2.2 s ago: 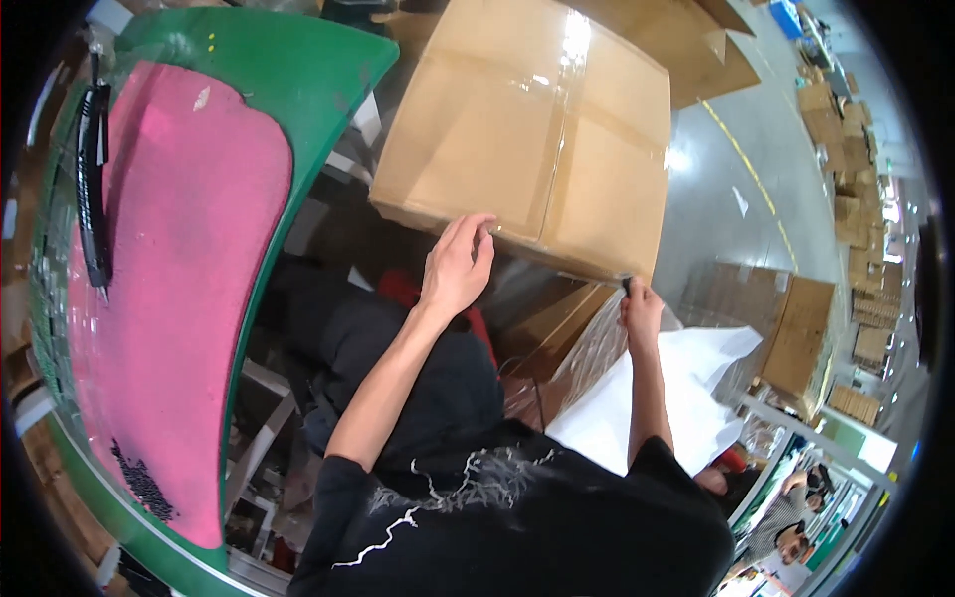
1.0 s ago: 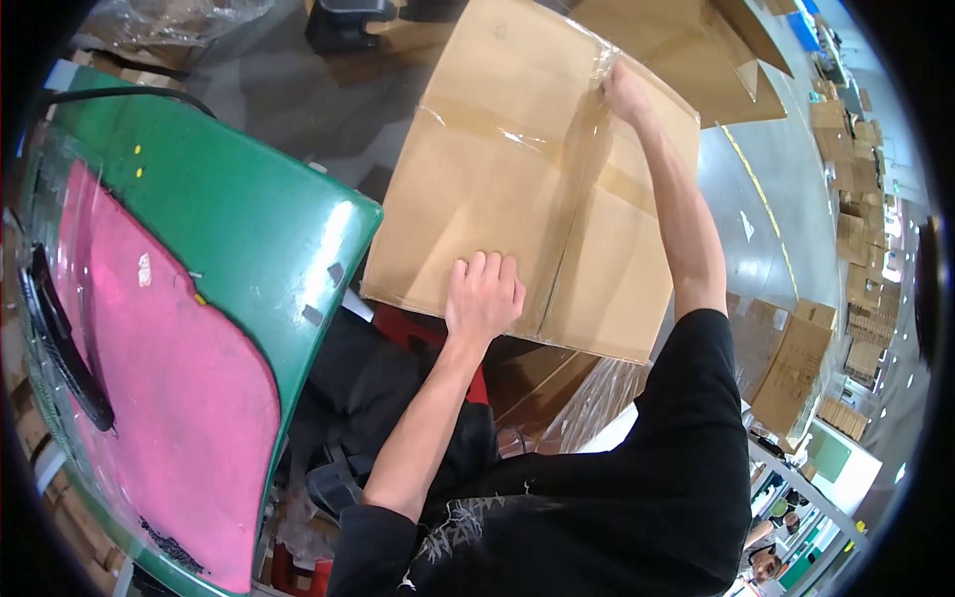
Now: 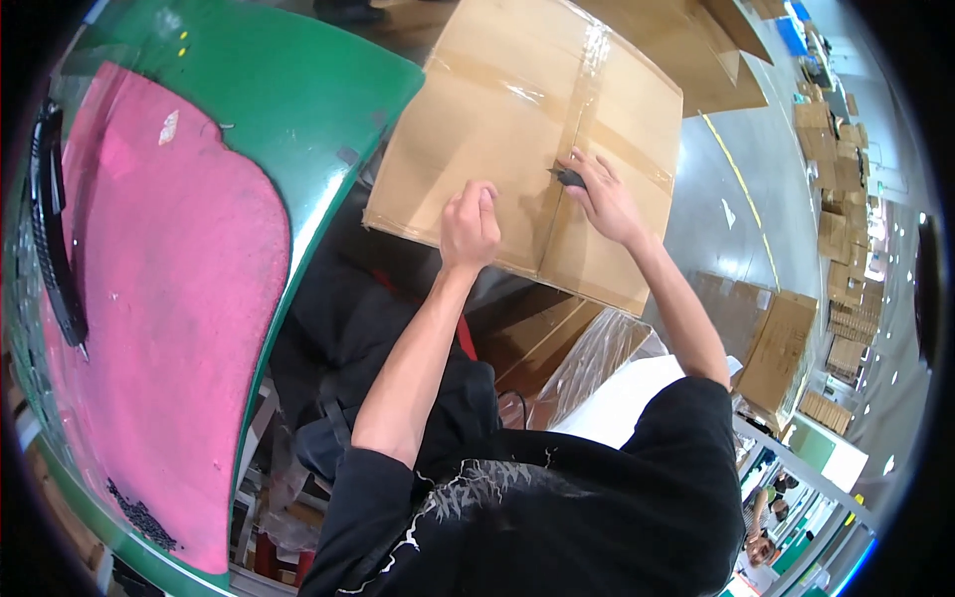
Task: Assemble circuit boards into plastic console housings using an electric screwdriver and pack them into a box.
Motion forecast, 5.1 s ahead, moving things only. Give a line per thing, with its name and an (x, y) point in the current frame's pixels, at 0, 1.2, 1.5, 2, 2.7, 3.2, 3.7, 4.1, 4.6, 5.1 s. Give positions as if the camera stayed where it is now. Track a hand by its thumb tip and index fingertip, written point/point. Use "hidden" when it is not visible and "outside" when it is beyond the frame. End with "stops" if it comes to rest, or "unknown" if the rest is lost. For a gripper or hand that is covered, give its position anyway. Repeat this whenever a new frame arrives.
large cardboard box: (534, 149) (639, 161) (563, 154) (513, 154) (535, 139) (515, 149) (537, 191) (540, 204) (520, 191) (558, 188)
small dark box cutter: (569, 178) (832, 212) (739, 227) (586, 60) (577, 49) (586, 57) (620, 226) (616, 268) (617, 268) (653, 286)
left hand: (486, 191)/(492, 193) (529, 169)/(535, 170) (509, 191)/(507, 190) (475, 208)/(475, 205) (538, 227)/(520, 228) (484, 281)/(485, 264) (419, 253)/(435, 247) (427, 244)/(435, 240) (400, 239)/(396, 241) (480, 268)/(508, 286)
right hand: (577, 181)/(575, 157) (833, 235)/(829, 217) (740, 236)/(739, 230) (589, 59)/(592, 61) (582, 52)/(586, 47) (572, 56)/(589, 51) (617, 228)/(624, 228) (611, 258)/(600, 267) (615, 258)/(614, 263) (646, 273)/(642, 273)

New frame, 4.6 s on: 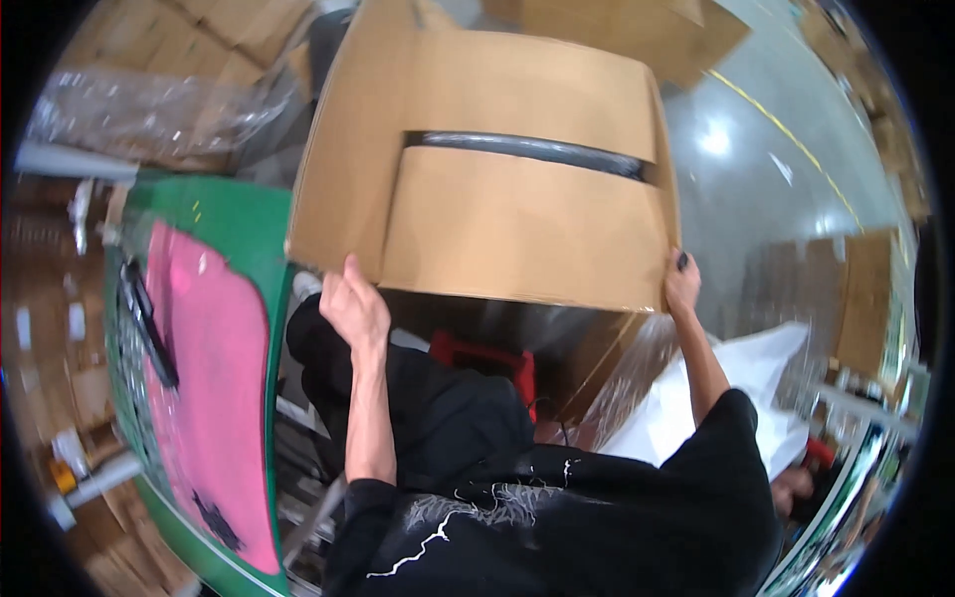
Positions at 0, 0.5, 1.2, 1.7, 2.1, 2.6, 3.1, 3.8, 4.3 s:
large cardboard box: (515, 179) (559, 176) (495, 204) (474, 214) (442, 275) (507, 241) (509, 207) (475, 255) (503, 241)
small dark box cutter: (682, 261) (733, 278) (672, 242) (631, 131) (635, 373) (693, 338) (682, 284) (566, 339) hidden
left hand: (352, 256)/(357, 264) (400, 245)/(472, 277) (385, 278)/(402, 284) (367, 288)/(382, 289) (382, 305)/(415, 308) (414, 315)/(424, 289) (440, 259)/(420, 258) (399, 285)/(388, 274) (367, 291)/(373, 286)
right hand: (675, 247)/(677, 257) (721, 263)/(717, 267) (662, 231)/(671, 211) (615, 131)/(631, 141) (622, 377)/(630, 385) (689, 328)/(699, 329) (675, 275)/(686, 257) (581, 340)/(571, 322) (654, 147)/(652, 150)

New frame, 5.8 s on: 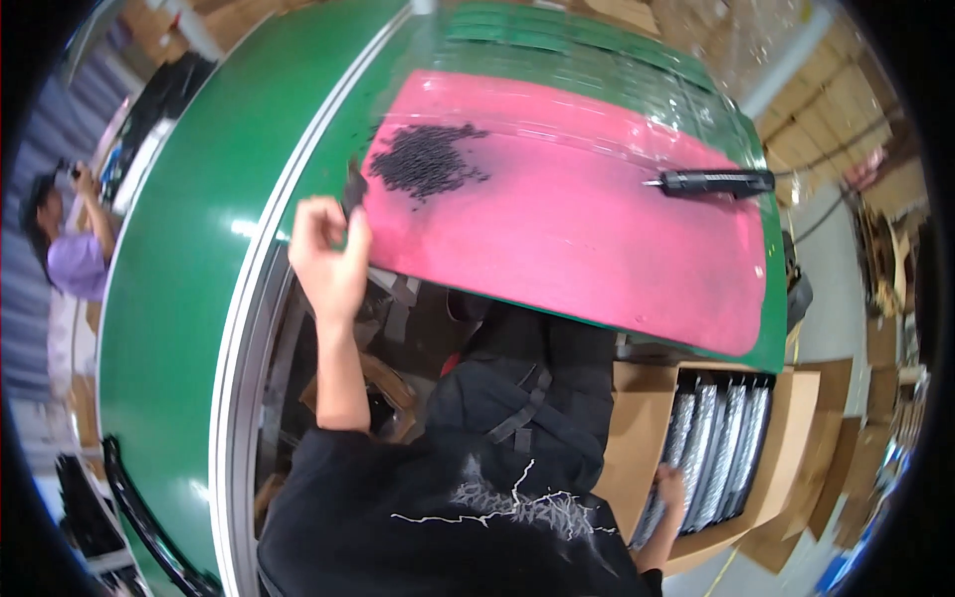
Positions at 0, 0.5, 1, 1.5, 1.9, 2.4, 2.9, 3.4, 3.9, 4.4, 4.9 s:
black plastic console housing: hidden (666, 470) (804, 455) (655, 322) (610, 286) (612, 287) (592, 279) stops
green circuit board: hidden hidden hidden hidden hidden (577, 47) (583, 167) (600, 370) (607, 323) (597, 250) (591, 251)
left hand: (371, 216)/(350, 224) (363, 178)/(335, 154) (603, 456)/(659, 417) (516, 312)/(522, 251) (471, 245)/(496, 203) (475, 259)/(493, 230) (567, 238)/(573, 173) (537, 382)/(593, 362) (531, 346)/(578, 270) (532, 272)/(561, 218) (526, 277)/(558, 219)
right hand: (659, 468)/(662, 474) (687, 497)/(683, 523) (845, 499)/(841, 478) (704, 376)/(690, 324) (607, 157)/(608, 127) (556, 68)/(563, 44) (667, 267)/(641, 178) (648, 365)/(651, 336) (667, 350)/(663, 292) (634, 294)/(642, 233) (632, 294)/(636, 234)

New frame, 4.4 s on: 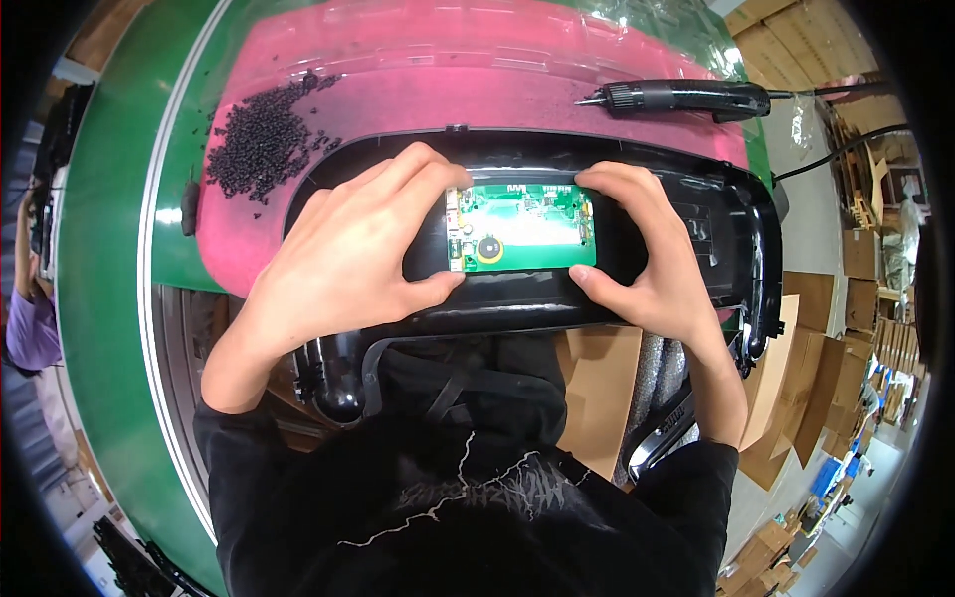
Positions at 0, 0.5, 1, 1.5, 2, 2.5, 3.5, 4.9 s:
black electric screwdriver: (683, 99) (683, 99) (683, 99) (683, 99) (712, 64) (701, 86) (730, 380) (700, 155)
small black screws: hidden hidden hidden hidden (287, 157) (416, 157) (515, 236) hidden
left hand: (433, 269)/(461, 184) (428, 274)/(458, 185) (431, 276)/(458, 183) (286, 187)/(269, 121) (281, 179)/(283, 146) (380, 163)/(385, 139) (493, 239)/(508, 216) (458, 256)/(450, 239)
right hand: (586, 272)/(592, 185) (583, 268)/(583, 185) (585, 268)/(585, 184) (693, 174)/(726, 100) (764, 40)/(783, 43) (816, 63)/(760, 12) unknown

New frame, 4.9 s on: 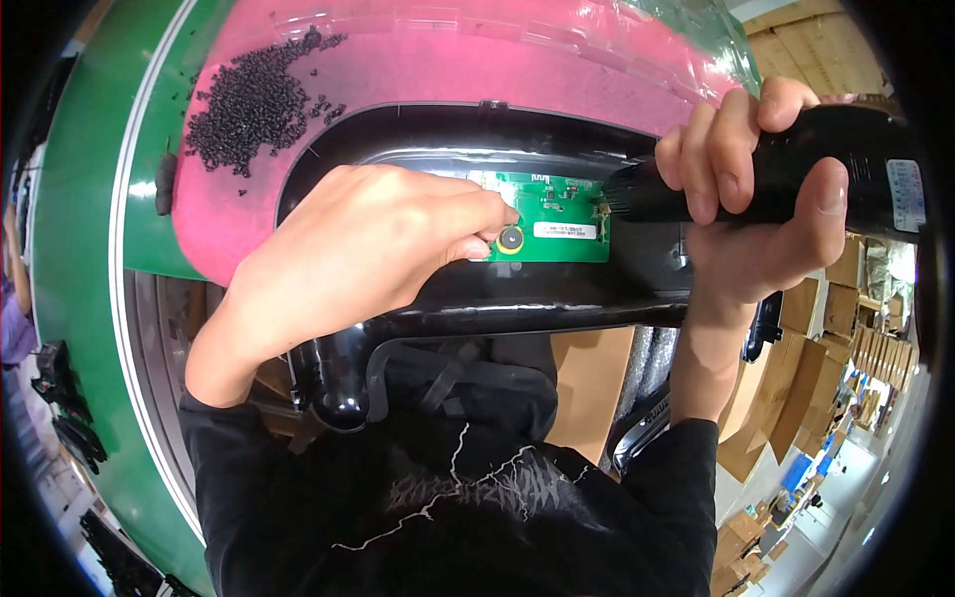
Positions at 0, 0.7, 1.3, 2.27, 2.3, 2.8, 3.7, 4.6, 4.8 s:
black electric screwdriver: (768, 176) (749, 322) (729, 201) (716, 286) (716, 289) (716, 261) (709, 256) (792, 300) (780, 260)
left hand: (473, 248)/(466, 229) (494, 257)/(497, 226) (469, 181)/(445, 184) (488, 255)/(481, 225) (492, 258)/(484, 227) (473, 201)/(458, 199) (472, 244)/(464, 222) (461, 315)/(469, 161) (407, 233)/(395, 163)
right hand: (847, 174)/(757, 95) (871, 502)/(909, 351) (862, 305)/(748, 110) unknown

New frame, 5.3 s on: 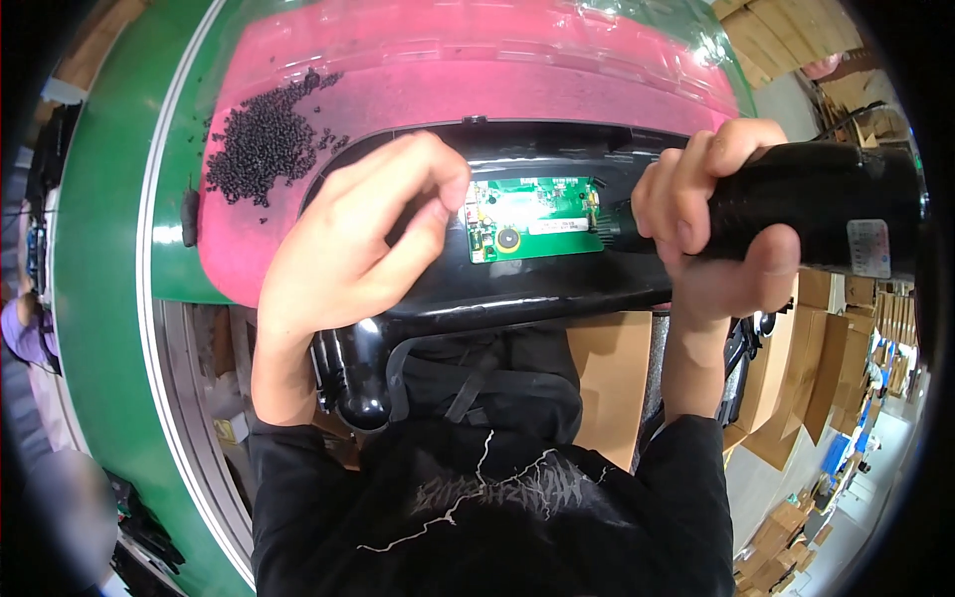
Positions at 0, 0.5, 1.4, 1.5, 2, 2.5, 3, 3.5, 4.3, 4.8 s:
black plastic console housing: (534, 231) (534, 231) (253, 111) (83, 174) (60, 305) hidden hidden hidden (79, 399) (79, 399)
black plastic console housing: (737, 367) (737, 367) (737, 367) (737, 367) (737, 367) (737, 367) (676, 363) (750, 404) (540, 241) (556, 253)
green circuit board: (534, 218) (534, 218) (151, 177) (61, 217) hidden hidden hidden hidden (82, 411) (82, 411)
black electric screwdriver: (768, 206) (686, 80) stops
left hand: (431, 208)/(443, 196) (300, 260)/(288, 269) (141, 465)/(123, 364) (117, 459)/(113, 373) (82, 398)/(80, 350) (60, 286)/(109, 167) (309, 160)/(304, 133) (594, 445)/(658, 344) (359, 249)/(362, 233) (389, 258)/(392, 243)
right hand: (808, 242)/(705, 144) (785, 144)/(766, 106) (651, 548)/(656, 553) (581, 542)/(583, 547) (595, 436)/(691, 303) (753, 297)/(781, 303) (687, 390)/(685, 396) (765, 366)/(767, 345) (417, 14)/outside outside

